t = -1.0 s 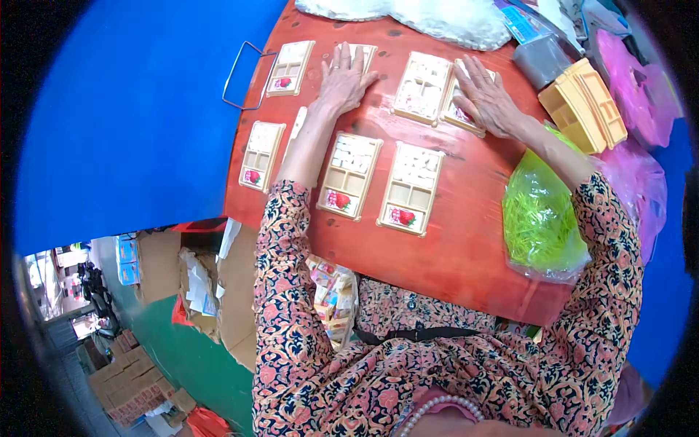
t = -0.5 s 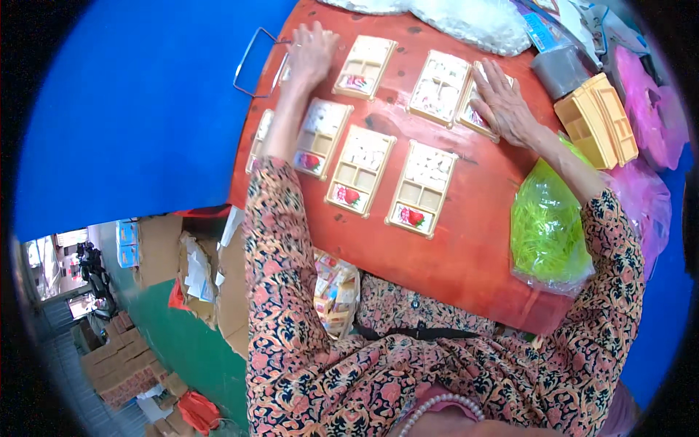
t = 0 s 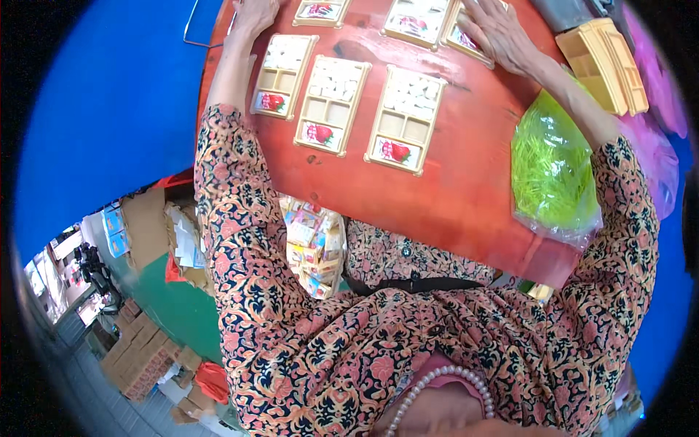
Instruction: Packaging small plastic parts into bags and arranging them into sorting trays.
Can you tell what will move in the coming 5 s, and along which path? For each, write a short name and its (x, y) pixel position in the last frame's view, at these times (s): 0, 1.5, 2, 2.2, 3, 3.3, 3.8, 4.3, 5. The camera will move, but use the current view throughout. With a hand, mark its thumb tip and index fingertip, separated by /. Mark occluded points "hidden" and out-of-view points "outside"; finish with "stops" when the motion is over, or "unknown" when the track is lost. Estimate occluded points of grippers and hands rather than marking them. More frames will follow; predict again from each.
left hand: (298, 12)/outside (426, 111)/(438, 61) (466, 112)/(482, 58) (523, 161)/(549, 109) (503, 176)/(513, 122) (497, 181)/(498, 128) (504, 146)/(513, 104) (511, 153)/(523, 107) (500, 116)/(512, 69)
right hand: (468, 21)/outside outside (625, 67)/(629, 74) (616, 78)/(621, 81) unknown

